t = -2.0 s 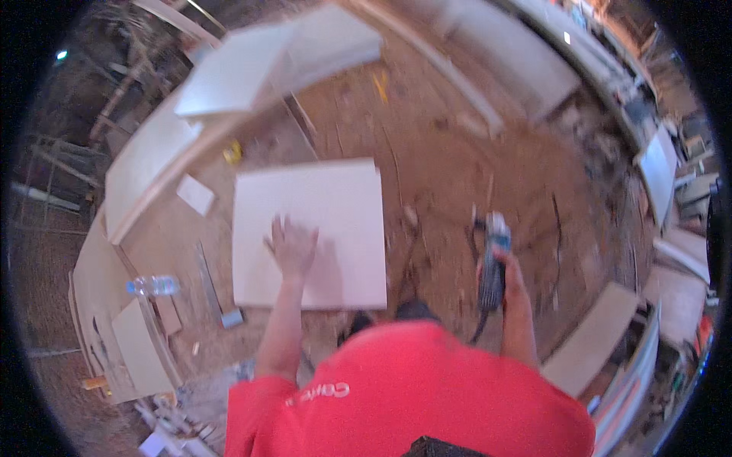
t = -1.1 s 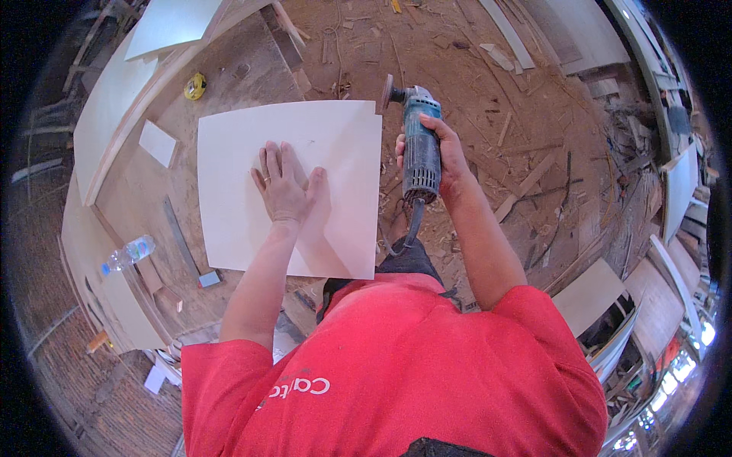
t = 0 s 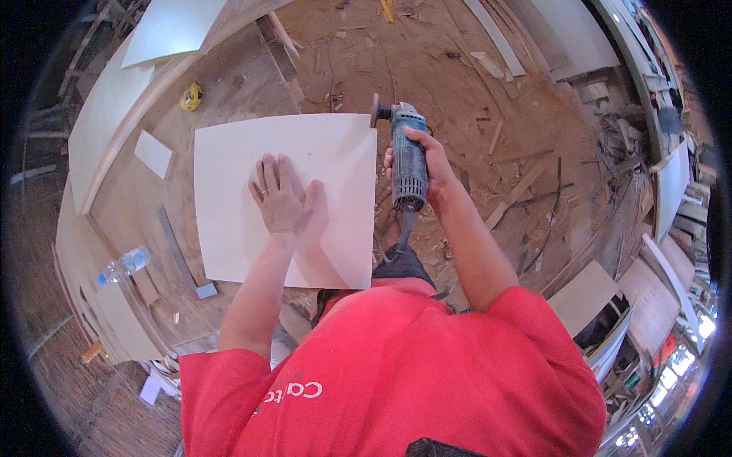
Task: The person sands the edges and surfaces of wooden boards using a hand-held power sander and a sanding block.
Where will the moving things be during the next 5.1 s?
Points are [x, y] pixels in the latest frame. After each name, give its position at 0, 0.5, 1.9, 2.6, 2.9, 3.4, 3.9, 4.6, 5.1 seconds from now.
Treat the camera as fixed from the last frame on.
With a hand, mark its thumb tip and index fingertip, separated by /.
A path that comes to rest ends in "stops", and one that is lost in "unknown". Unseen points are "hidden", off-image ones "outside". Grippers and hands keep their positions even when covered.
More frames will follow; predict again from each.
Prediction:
teal angle grinder with sanding disc: [408, 154] [406, 147] [397, 141] [485, 187] [525, 216] [539, 208] [523, 206] [263, 301] [196, 317]
left hand: [313, 183]/[278, 156] [306, 185]/[274, 158] [309, 184]/[275, 157] [360, 116]/[344, 105] [360, 121]/[347, 119] [369, 116]/[339, 88] [356, 266]/[340, 245] [272, 341]/[265, 310] [216, 330]/[203, 318]
right hand: [409, 129]/[394, 145] [409, 121]/[391, 137] [397, 116]/[381, 135] [497, 173]/[481, 178] [538, 204]/[523, 201] [563, 201]/[537, 187] [552, 205]/[514, 197] [255, 308]/[252, 303] [239, 305]/[240, 290]

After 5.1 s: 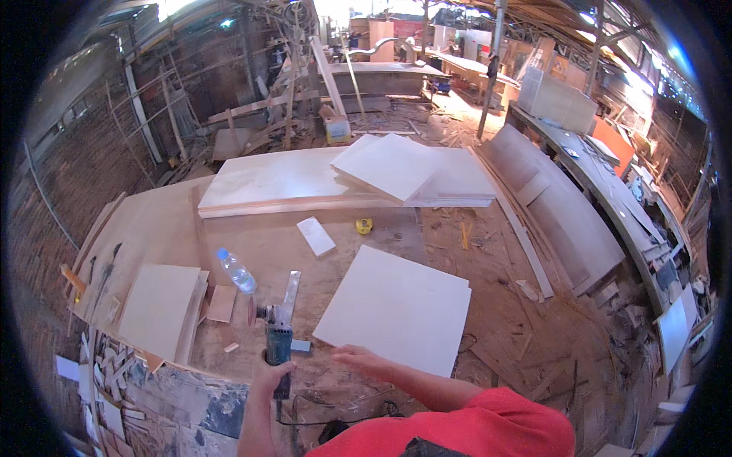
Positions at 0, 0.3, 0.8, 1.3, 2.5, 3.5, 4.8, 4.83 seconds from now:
teal angle grinder with sanding disc: [278, 346] [257, 323] [267, 317] [266, 312] [274, 315] stops
left hand: [296, 363]/[284, 351] [268, 339]/[256, 329] [272, 329]/[258, 319] [274, 328]/[256, 312] [143, 310]/[194, 243] [115, 273]/[101, 234] [196, 321]/[181, 270] [199, 322]/[184, 271]
right hand: [333, 358]/[331, 354] [395, 364]/[395, 359] [402, 401]/[405, 396] [388, 392]/[392, 388] [409, 393]/[414, 388] [405, 394]/[410, 390] [410, 401]/[414, 396] [410, 401]/[415, 396]

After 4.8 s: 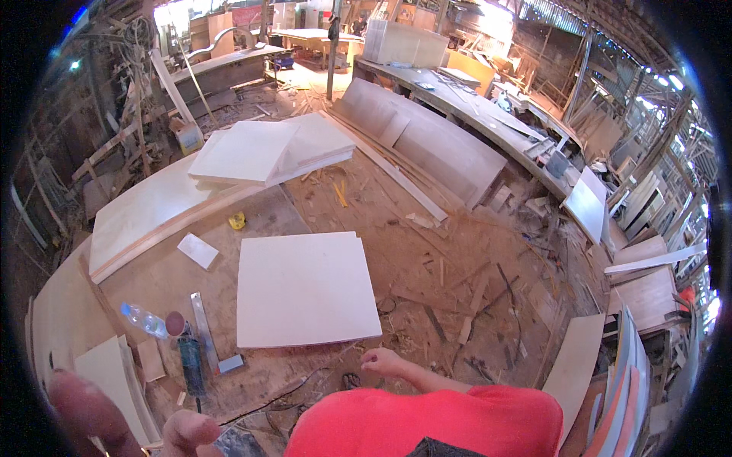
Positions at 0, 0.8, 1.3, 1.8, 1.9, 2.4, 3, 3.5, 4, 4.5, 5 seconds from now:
left hand: [124, 386]/[94, 345] [208, 363]/[183, 333] [205, 364]/[181, 335] [196, 352]/[176, 324] [194, 351]/[174, 323] [189, 348]/[171, 320] [186, 346]/[172, 317] [176, 348]/[162, 315] [163, 359]/[151, 318] [162, 361]/[153, 318] [148, 365]/[141, 325]

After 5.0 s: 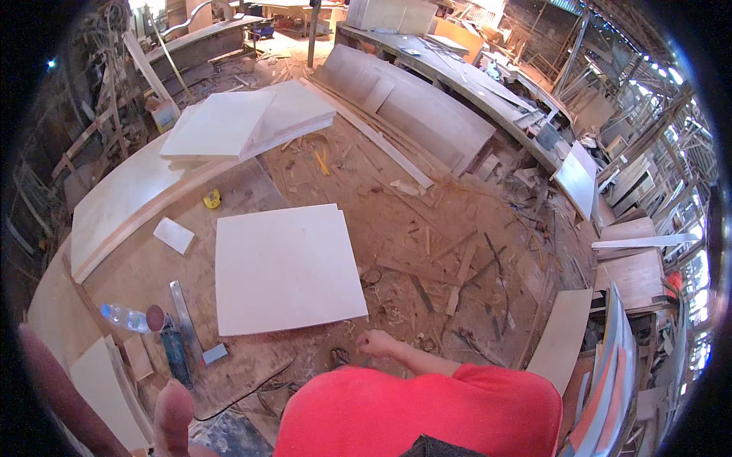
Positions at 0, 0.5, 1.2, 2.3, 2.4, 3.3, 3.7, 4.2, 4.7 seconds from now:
white square board with notched corner: [288, 268] [288, 268] [288, 268] [288, 268] [288, 268] [288, 268] [288, 268] [280, 275] [270, 293]
left hand: [116, 401]/[103, 353] [117, 420]/[104, 366] [114, 410]/[107, 356] unknown
right hand: [357, 352]/[358, 346] [363, 350]/[364, 344] [359, 353]/[361, 346] [369, 349]/[369, 342] [369, 349]/[369, 342] [386, 301]/[389, 297] [347, 304]/[355, 298] [350, 300]/[366, 294] [354, 305]/[344, 301]

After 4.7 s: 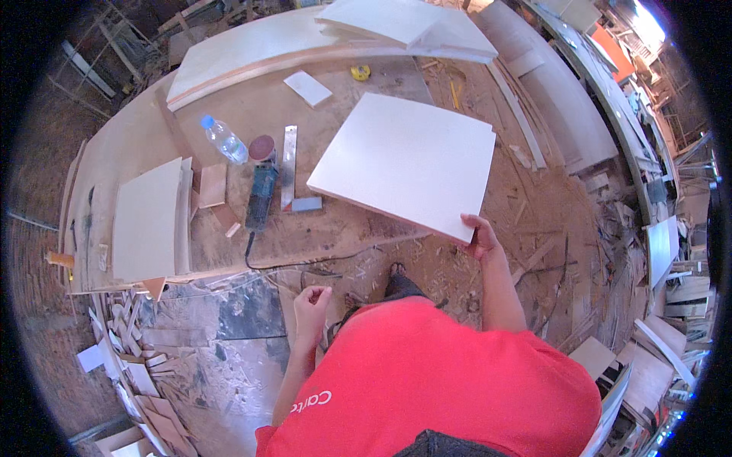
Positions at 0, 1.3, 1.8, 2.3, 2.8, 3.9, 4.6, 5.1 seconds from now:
white square board with notched corner: [406, 163] [398, 28] [390, 15] stops
white square board: [146, 221] [146, 221] [146, 221] [146, 221] [146, 221] [151, 229] [188, 270] [346, 250]
left hand: [328, 289]/[327, 291] [349, 338]/[350, 344] [276, 344]/[284, 346] [175, 314]/[181, 313] [141, 311]/[140, 316] [127, 249]/[128, 251] [147, 310]/[156, 304] [244, 272]/[250, 279]
right hand: [464, 217]/[452, 211] [427, 44]/[423, 52] [407, 111]/[412, 118] [279, 246]/[284, 243] [215, 257]/[220, 240] [168, 252]/[186, 255] [233, 303]/[251, 303] [433, 319]/[433, 318]

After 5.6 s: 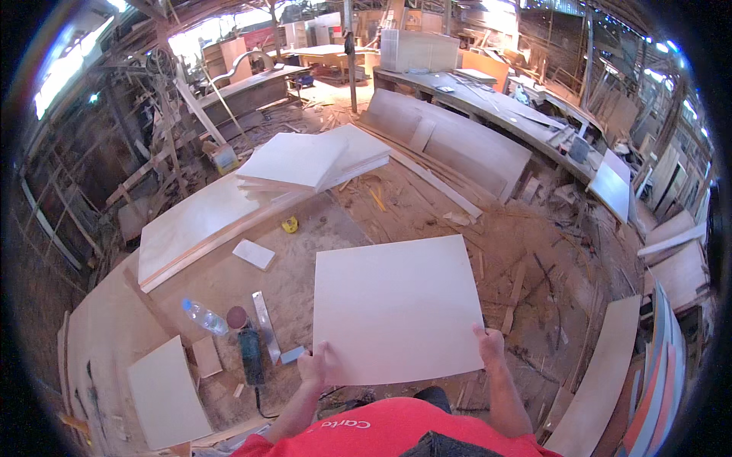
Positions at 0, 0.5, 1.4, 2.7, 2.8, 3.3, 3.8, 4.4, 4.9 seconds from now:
white square board: [396, 311] [379, 279] [352, 261] [352, 261] [352, 261] [352, 261] [352, 261] [352, 261] [364, 267]
metal try square: [268, 330] [268, 330] [268, 330] [432, 220] [450, 213] [457, 227] [448, 232] [430, 249] [418, 260]
left hand: [322, 343]/[320, 355] [331, 325]/[328, 334] [300, 369]/[291, 349] [443, 189]/[439, 177] [461, 161]/[463, 156] [508, 166]/[517, 169] [484, 174]/[490, 189] [469, 140]/[487, 136] [363, 262]/[347, 256]
right hand: [474, 326]/[475, 339] [430, 267]/[437, 276] [442, 283]/[447, 278] [445, 203]/[445, 202] [455, 199]/[455, 199] [472, 222]/[471, 224] [466, 228]/[466, 231] [460, 229]/[460, 230] [415, 249]/[422, 248]

